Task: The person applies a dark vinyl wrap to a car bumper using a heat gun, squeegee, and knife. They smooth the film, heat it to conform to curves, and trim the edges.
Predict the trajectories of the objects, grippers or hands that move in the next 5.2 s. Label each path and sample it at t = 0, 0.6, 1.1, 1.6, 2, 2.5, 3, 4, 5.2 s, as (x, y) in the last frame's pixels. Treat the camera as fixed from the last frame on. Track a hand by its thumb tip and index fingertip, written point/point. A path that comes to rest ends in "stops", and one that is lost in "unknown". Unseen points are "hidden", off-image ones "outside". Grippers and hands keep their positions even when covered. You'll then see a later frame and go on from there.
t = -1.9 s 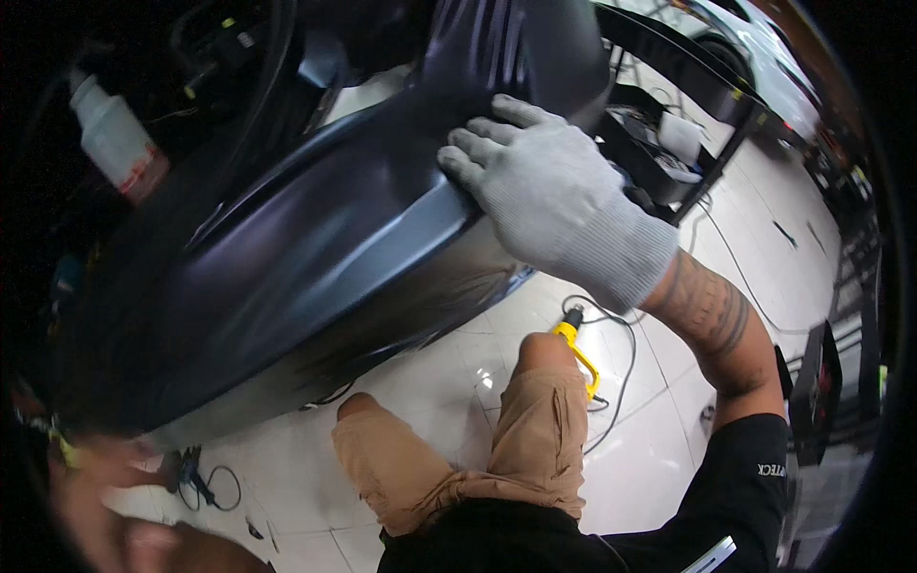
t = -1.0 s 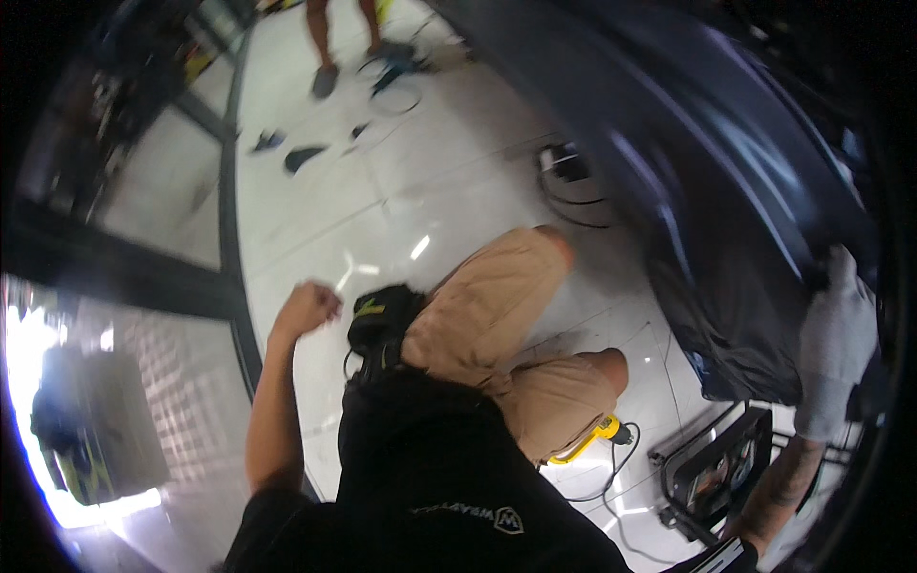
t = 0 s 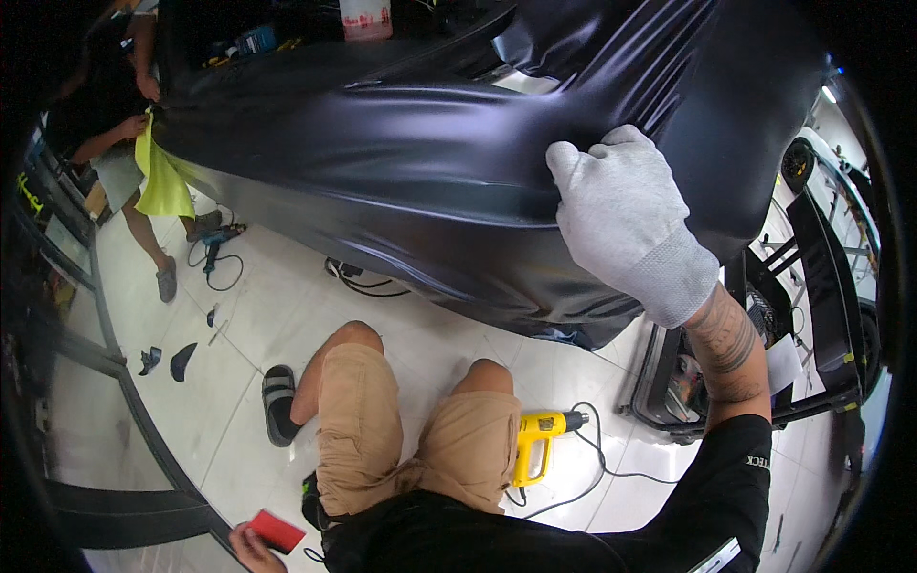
red squeegee with blue edge: (275, 531) (411, 266) (525, 204) (448, 194) (508, 182) (536, 219) (372, 177) (200, 153) (453, 208)
left hand: (242, 532)/(242, 527) (384, 298)/(400, 242) (474, 198)/(487, 189) (409, 194)/(451, 169) (455, 181)/(464, 173) (485, 228)/(489, 217) (315, 183)/(349, 159) (190, 161)/(199, 146) (418, 198)/(428, 183)
right hand: (570, 192)/(569, 171) (575, 203)/(573, 180) (573, 209)/(568, 185) (587, 204)/(570, 165) (577, 199)/(571, 175) (580, 198)/(569, 167) (580, 194)/(566, 161) (587, 212)/(565, 160) (564, 216)/(567, 179)

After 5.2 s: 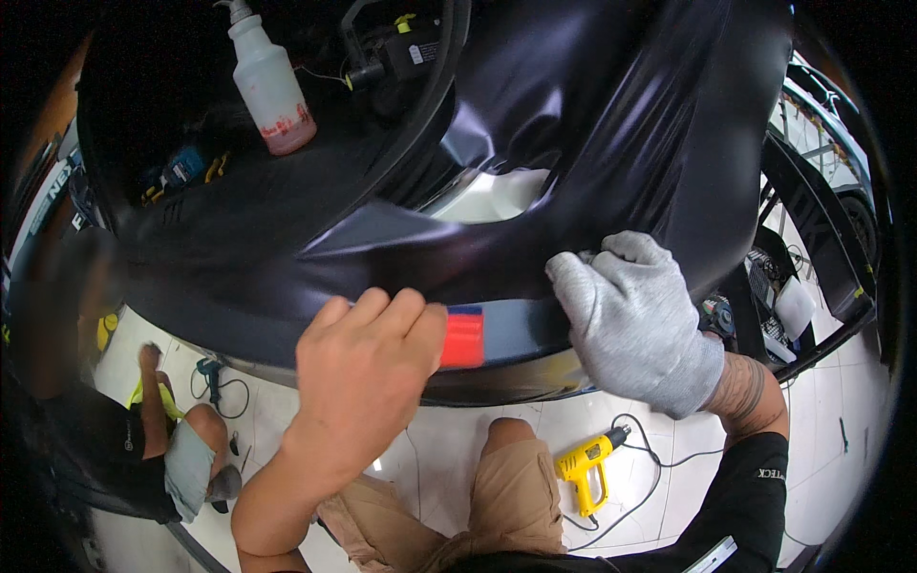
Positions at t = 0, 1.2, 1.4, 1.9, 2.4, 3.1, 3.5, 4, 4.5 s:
red squeegee with blue edge: (457, 337) (332, 461) stops
dark vinyl wrap sheet: (494, 279) (494, 279) (477, 278) (465, 285) (458, 292) (477, 296) stops
left hand: (420, 346)/(425, 326) (367, 243)/(384, 201) (360, 246)/(371, 205) (372, 271)/(321, 252) (321, 297)/(324, 270) (250, 295)/(234, 284) (194, 319)/(179, 292) (509, 405)/(494, 302) (494, 376)/(473, 301)
right hand: (575, 311)/(570, 275) (588, 309)/(568, 257) (593, 310)/(570, 255) (604, 294)/(573, 244) (609, 318)/(580, 259) (609, 317)/(583, 262) (589, 317)/(569, 263) (570, 322)/(564, 264) (570, 325)/(562, 260)

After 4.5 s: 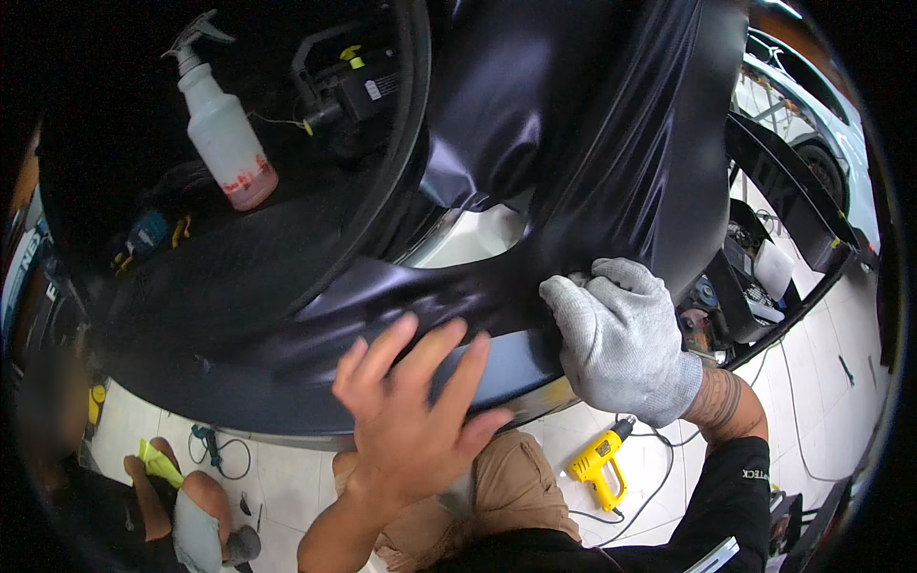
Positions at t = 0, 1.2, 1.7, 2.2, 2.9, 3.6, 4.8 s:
silver utility knife: (715, 556) (478, 320) (427, 330) (495, 265) (462, 310) (497, 311) (477, 314)
left hand: (505, 409)/(472, 340) (433, 374)/(432, 329) (413, 387)/(419, 389) (486, 329)/(477, 315) (445, 361)/(440, 323) (490, 358)/(479, 365) (440, 359)/(431, 359)
right hand: (570, 345)/(554, 285) (558, 335)/(547, 279) (557, 330)/(549, 280) (535, 332)/(523, 269) (531, 336)/(520, 265) (523, 342)/(516, 265) (536, 336)/(516, 264)

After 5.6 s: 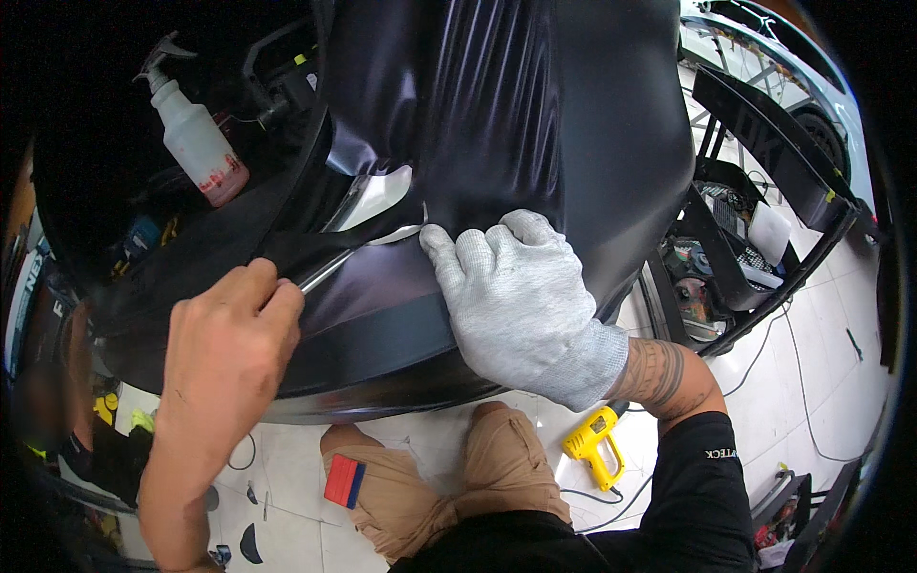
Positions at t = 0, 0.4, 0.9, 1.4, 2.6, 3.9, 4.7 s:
red squeegee with blue edge: (344, 481) (344, 481) (344, 481) (344, 481) (344, 481) (481, 315) (468, 262)
silver utility knife: (324, 272) (164, 214) (418, 154) (165, 109) hidden hidden hidden
narrow dark vinyl strip: (344, 236) (344, 236) (403, 194) (190, 130) hidden hidden hidden
left hand: (280, 320)/(275, 312) (124, 239)/(116, 255) (404, 217)/(358, 223) (171, 131)/(166, 145) outside (431, 316)/(435, 295) (429, 280)/(430, 266)
right hand: (472, 298)/(444, 227) (469, 302)/(444, 230) (468, 288)/(449, 228) (478, 295)/(455, 231) (520, 267)/(445, 204) (484, 251)/(437, 209) (586, 361)/(588, 341)

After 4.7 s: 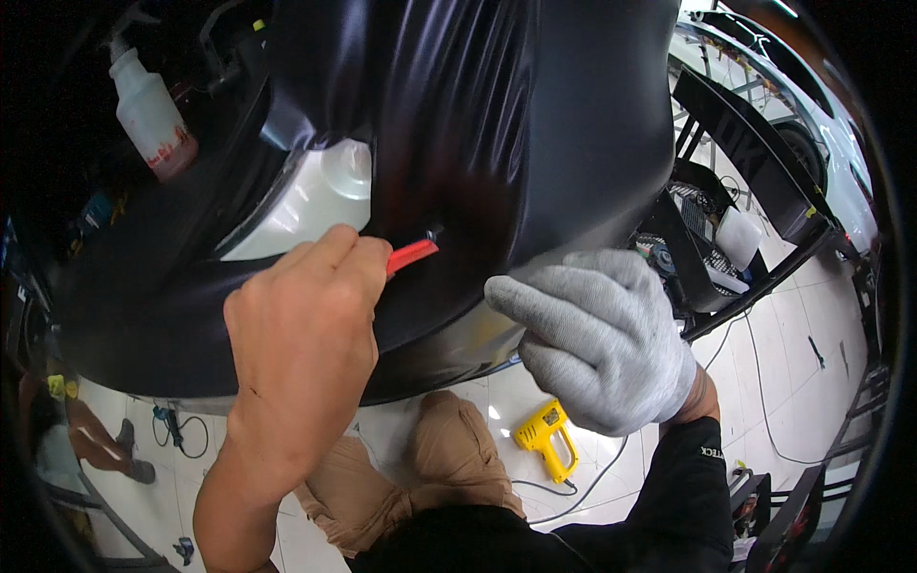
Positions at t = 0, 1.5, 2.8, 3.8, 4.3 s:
red squeegee with blue edge: (408, 255) (430, 316) (444, 262) (315, 496) (261, 477)
left hand: (367, 271)/(369, 256) (439, 349)/(451, 251) (395, 276)/(404, 251) (333, 503)/(316, 476) (386, 429)/(374, 373)
right hand: (539, 366)/(543, 345) (482, 128)/outside (401, 119)/outside (540, 498)/(527, 472) outside

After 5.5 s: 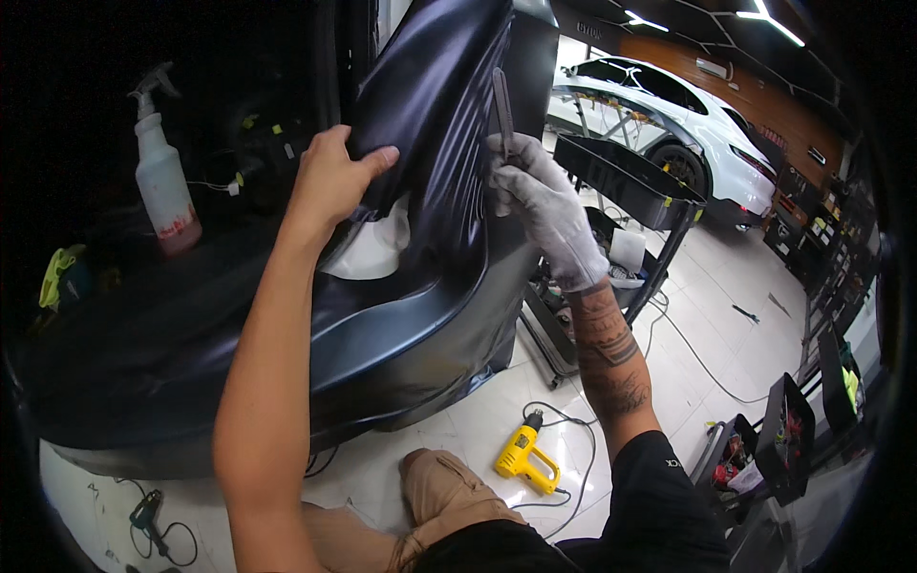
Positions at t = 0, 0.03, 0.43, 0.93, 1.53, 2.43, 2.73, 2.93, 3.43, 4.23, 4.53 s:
silver utility knife: (503, 115) (500, 114) (541, 111) (457, 81) (413, 92) (424, 178) (420, 213) (419, 228) hidden hidden hidden
dark vinyl wrap sheet: (430, 286) (423, 284) (430, 274) (439, 279) (436, 287) (420, 294) (411, 304) (411, 304) (411, 304) (411, 304) (409, 291)
wide dark vinyl offcut: hidden hidden hidden hidden hidden (355, 155) (355, 160) (349, 153) (163, 242) hidden hidden
left hand: (366, 141)/(347, 138) (370, 139)/(356, 140) (382, 153)/(359, 145) (373, 93)/(360, 69) (346, 95)/(379, 63) (326, 100)/(355, 29) (310, 111)/(335, 47) (292, 115)/(322, 60) (153, 207)/(154, 198) (338, 353)/(323, 296) (450, 194)/(417, 183)
right hand: (504, 173)/(489, 150) (509, 173)/(493, 147) (568, 163)/(555, 139) (515, 125)/(501, 111) (458, 123)/(464, 112) (433, 222)/(446, 229) (422, 256)/(434, 269) (415, 275)/(426, 292) (555, 303)/(534, 302) (600, 474)/(591, 469) (684, 499)/(687, 497)

